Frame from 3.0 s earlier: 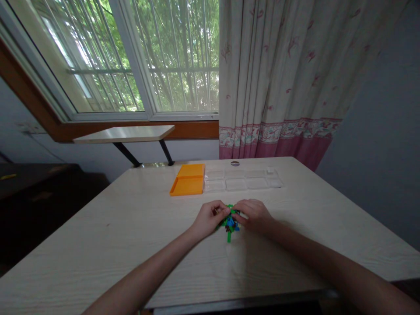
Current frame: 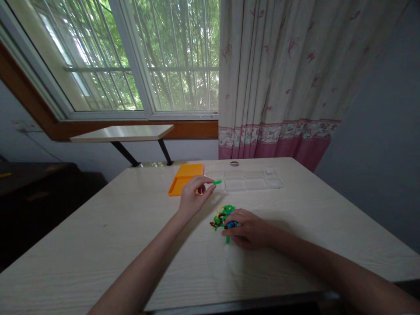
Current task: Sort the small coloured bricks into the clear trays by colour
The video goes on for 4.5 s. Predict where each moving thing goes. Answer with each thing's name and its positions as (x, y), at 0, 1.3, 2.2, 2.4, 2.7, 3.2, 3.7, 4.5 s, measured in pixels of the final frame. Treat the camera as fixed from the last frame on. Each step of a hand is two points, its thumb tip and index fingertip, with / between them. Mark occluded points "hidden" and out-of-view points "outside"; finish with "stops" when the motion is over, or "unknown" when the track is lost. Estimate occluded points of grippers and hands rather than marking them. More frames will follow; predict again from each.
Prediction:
green flat brick: (217, 182) hidden (192, 186) stops
small blue brick: hidden hidden (231, 215) (231, 214) (232, 214) (233, 213) (220, 191) (219, 188)
left hand: (212, 186)/(212, 183) (198, 189)/(198, 189) (227, 221)/(223, 219) (229, 217)/(225, 214) (230, 217)/(229, 215) (230, 216)/(232, 214) (218, 196)/(218, 193) (218, 193)/(216, 190)
right hand: (234, 239)/(224, 236) (235, 226)/(228, 227) (234, 217)/(234, 219) (234, 215)/(235, 217) (234, 213)/(235, 217) (235, 210)/(235, 214) (239, 206)/(237, 208) (244, 226)/(242, 217)

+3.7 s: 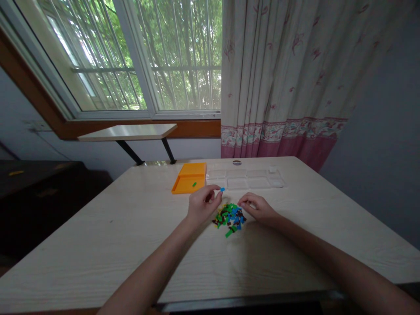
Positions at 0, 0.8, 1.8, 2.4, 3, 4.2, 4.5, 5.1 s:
small blue brick: (222, 189) (221, 186) (211, 183) (214, 185) stops
dark brown brick: hidden (241, 215) (241, 216) (239, 207) (237, 209) (244, 171) (242, 176) (244, 178)
left hand: (220, 194)/(220, 191) (220, 191)/(218, 188) (210, 185)/(208, 184) (232, 209)/(233, 206) (233, 211)/(234, 209) (219, 205)/(219, 209) stops
right hand: (241, 204)/(239, 206) (246, 224)/(244, 216) (246, 220)/(244, 216) (244, 209)/(242, 207) (242, 210)/(240, 207) (249, 175)/(248, 172) (248, 180)/(246, 178) (247, 180)/(246, 179)

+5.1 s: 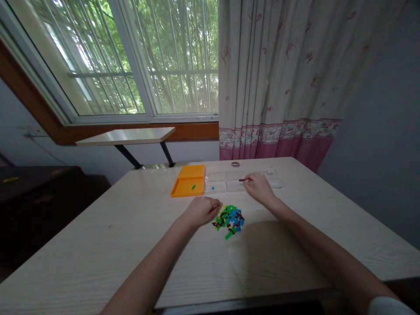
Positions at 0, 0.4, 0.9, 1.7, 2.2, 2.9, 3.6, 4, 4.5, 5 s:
left hand: (217, 208)/(216, 212) (218, 208)/(225, 207) (221, 208)/(227, 205) (221, 205)/(224, 204) (220, 202)/(221, 203) (228, 204)/(229, 207) (222, 204)/(223, 206) (223, 209)/(225, 210) (222, 207)/(224, 209) (231, 206)/(229, 199)
right hand: (246, 182)/(245, 181) (244, 185)/(243, 184) (238, 205)/(236, 205) (239, 205)/(237, 206) (238, 207)/(235, 207) (233, 207)/(233, 207) (236, 205)/(233, 206) (236, 206)/(234, 207) (235, 206)/(233, 207) (234, 206)/(230, 202)

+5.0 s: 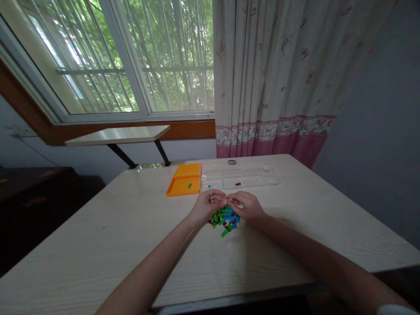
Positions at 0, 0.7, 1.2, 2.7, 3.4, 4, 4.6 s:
small white brick: (227, 198) (226, 201) (241, 184) (255, 179) hidden hidden hidden
small yellow brick: hidden hidden hidden (222, 202) (227, 202) (227, 203) (247, 178)
left hand: (227, 204)/(225, 196) (227, 204)/(224, 199) (219, 203)/(221, 204) (220, 201)/(223, 202) (225, 204)/(225, 203) (227, 206)/(226, 205) (211, 202)/(213, 203)
right hand: (230, 203)/(226, 200) (230, 203)/(228, 202) (244, 189)/(243, 188) (258, 180)/(257, 179) (229, 207)/(228, 203) (229, 206)/(229, 205) (251, 182)/(249, 181)

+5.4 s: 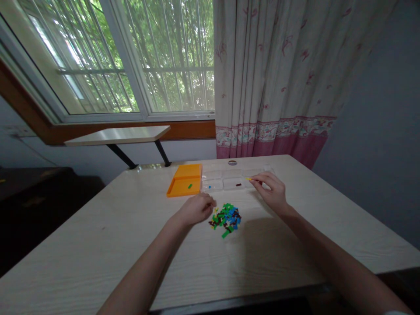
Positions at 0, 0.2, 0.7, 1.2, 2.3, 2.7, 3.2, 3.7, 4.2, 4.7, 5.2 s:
small yellow brick: (249, 179) (248, 178) (274, 178) (267, 178) stops
small green brick: hidden hidden hidden hidden (227, 205) (227, 205) (229, 204) (229, 202) (230, 202) (217, 191) (205, 182)
left hand: (211, 207)/(215, 208) (210, 209)/(215, 208) (209, 209)/(215, 208) (211, 211)/(216, 209) (220, 210)/(223, 212) (226, 211)/(228, 210) (230, 207)/(229, 210) (229, 208)/(227, 203) (229, 204)/(227, 202) (216, 195)/(215, 190) (203, 185)/(202, 183)
right hand: (253, 182)/(251, 181) (254, 179)/(252, 178) (276, 178)/(276, 179) (264, 179)/(262, 179) (234, 214)/(230, 212) (233, 209)/(230, 208) (232, 208)/(229, 205) (233, 205)/(231, 203) (233, 206)/(231, 203) (240, 212)/(236, 210) (240, 214)/(238, 214)

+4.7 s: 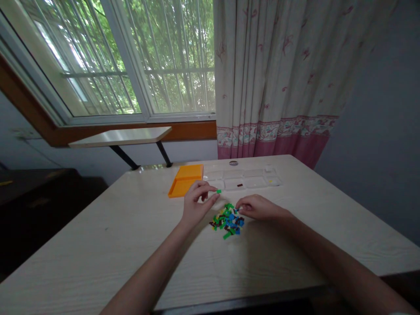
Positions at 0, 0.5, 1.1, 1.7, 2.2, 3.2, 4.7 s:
small green brick: (219, 192) (206, 182) (189, 188) (193, 190) stops
small white brick: (239, 211) (238, 213) (237, 212) (233, 206) (230, 206) (243, 191) (251, 183)
long green brick: (226, 235) (226, 235) (226, 235) (226, 235) (226, 235) (226, 235) (222, 226)
left hand: (218, 195)/(217, 191) (205, 186)/(204, 183) (188, 187)/(187, 187) (227, 207)/(227, 207) (230, 209)/(230, 210) (233, 226)/(229, 223) (225, 214)/(227, 213)
right hand: (242, 212)/(238, 211) (242, 215)/(240, 214) (243, 215)/(240, 215) (235, 208)/(234, 207) (233, 208)/(232, 207) (245, 192)/(243, 192) (255, 185)/(252, 184)

